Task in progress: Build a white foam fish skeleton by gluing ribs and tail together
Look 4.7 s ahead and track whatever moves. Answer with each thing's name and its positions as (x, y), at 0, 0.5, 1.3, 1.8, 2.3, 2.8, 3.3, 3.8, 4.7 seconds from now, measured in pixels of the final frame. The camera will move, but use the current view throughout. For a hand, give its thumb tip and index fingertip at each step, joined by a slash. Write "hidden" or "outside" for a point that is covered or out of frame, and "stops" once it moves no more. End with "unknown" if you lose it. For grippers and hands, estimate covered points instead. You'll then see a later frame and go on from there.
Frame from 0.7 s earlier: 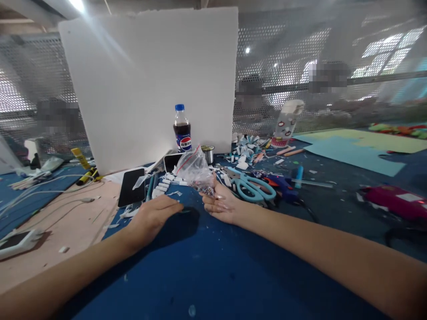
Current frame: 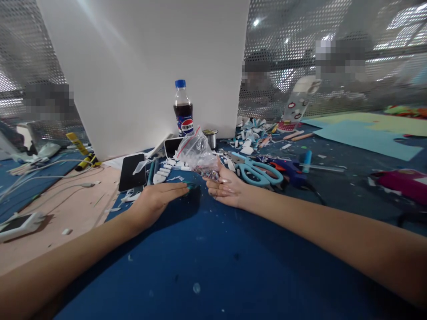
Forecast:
left hand: (175, 193)/(190, 192) (176, 190)/(194, 187) (177, 188)/(191, 183) (181, 190)/(192, 183) (184, 203)/(183, 174) (191, 211)/(191, 205) (186, 207)/(189, 206) (182, 203)/(185, 201) (177, 192)/(180, 193)
right hand: (215, 156)/(219, 174) (213, 159)/(219, 173) (209, 159)/(214, 162) (204, 147)/(214, 165) (219, 154)/(218, 162) (210, 158)/(210, 173) (215, 155)/(213, 170) (182, 192)/(189, 179) (185, 192)/(189, 191)

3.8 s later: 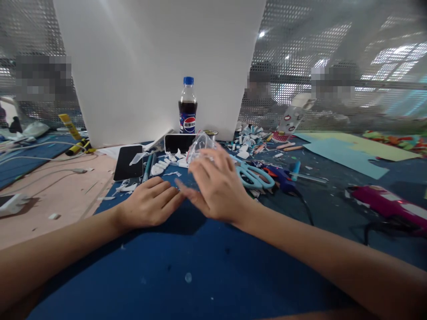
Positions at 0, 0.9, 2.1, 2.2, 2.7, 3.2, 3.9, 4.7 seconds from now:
left hand: (182, 196)/(185, 195) (177, 186)/(179, 187) (176, 185)/(167, 189) (177, 186)/(169, 190) (171, 180)/(164, 184) (174, 184)/(171, 190) (182, 179)/(178, 189) (182, 179)/(180, 189)
right hand: (184, 186)/(190, 174) (185, 186)/(188, 185) (197, 170)/(202, 185) (197, 170)/(203, 186) (197, 172)/(203, 186) (195, 174)/(200, 192) (190, 191)/(196, 205) (189, 191)/(195, 204)

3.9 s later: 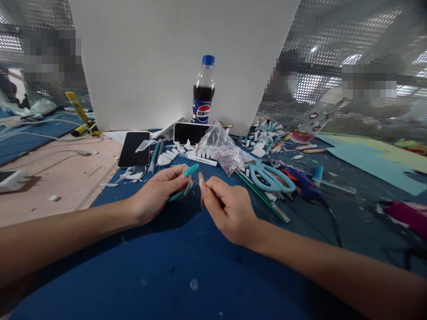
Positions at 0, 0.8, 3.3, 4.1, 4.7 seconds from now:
left hand: (193, 174)/(188, 185) (193, 173)/(190, 185) (185, 177)/(175, 194) (172, 160)/(166, 173) (176, 176)/(169, 184)
right hand: (202, 189)/(207, 205) (201, 189)/(206, 204) (203, 211)/(207, 200) (222, 148)/(219, 169) (205, 167)/(210, 178)

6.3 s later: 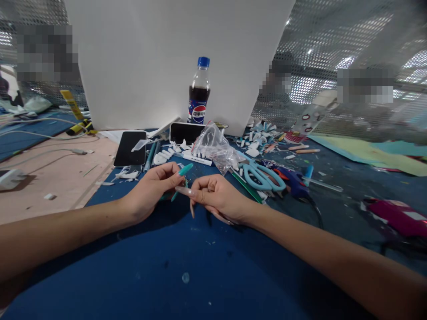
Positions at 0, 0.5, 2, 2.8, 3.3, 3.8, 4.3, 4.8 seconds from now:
left hand: (186, 173)/(175, 182) (183, 173)/(172, 183) (191, 181)/(182, 188) (189, 182)/(187, 191) (187, 186)/(189, 196) (186, 187)/(186, 197) (185, 183)/(185, 193) (189, 172)/(181, 180)
right hand: (183, 193)/(195, 206) (180, 195)/(193, 208) (182, 195)/(197, 201) (192, 169)/(201, 188) (186, 173)/(198, 197) (192, 164)/(203, 188) (193, 172)/(202, 186) (196, 182)/(200, 198)

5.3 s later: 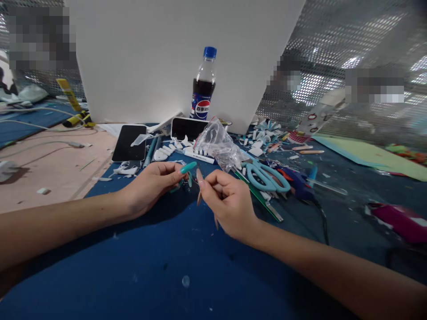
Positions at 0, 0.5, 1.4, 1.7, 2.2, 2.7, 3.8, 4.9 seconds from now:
left hand: (193, 171)/(184, 180) (190, 170)/(183, 179) (192, 172)/(181, 181) (193, 172)/(181, 182) (193, 171)/(185, 182) (191, 170)/(187, 182) (176, 169)/(170, 183) (179, 177)/(174, 170)
right hand: (199, 182)/(204, 199) (196, 183)/(203, 200) (192, 183)/(201, 200) (192, 182)/(200, 200) (194, 179)/(200, 198) (196, 173)/(197, 191) (192, 178)/(193, 199) (200, 166)/(203, 189)

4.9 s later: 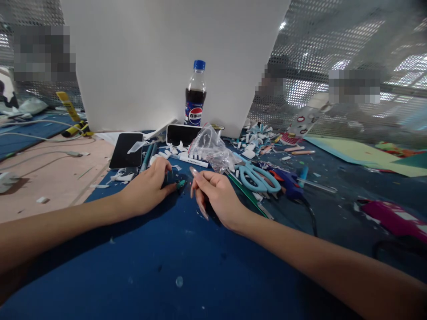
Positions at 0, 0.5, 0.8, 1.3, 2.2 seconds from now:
left hand: (174, 181)/(169, 174) (169, 175)/(167, 173) (175, 183)/(173, 187) stops

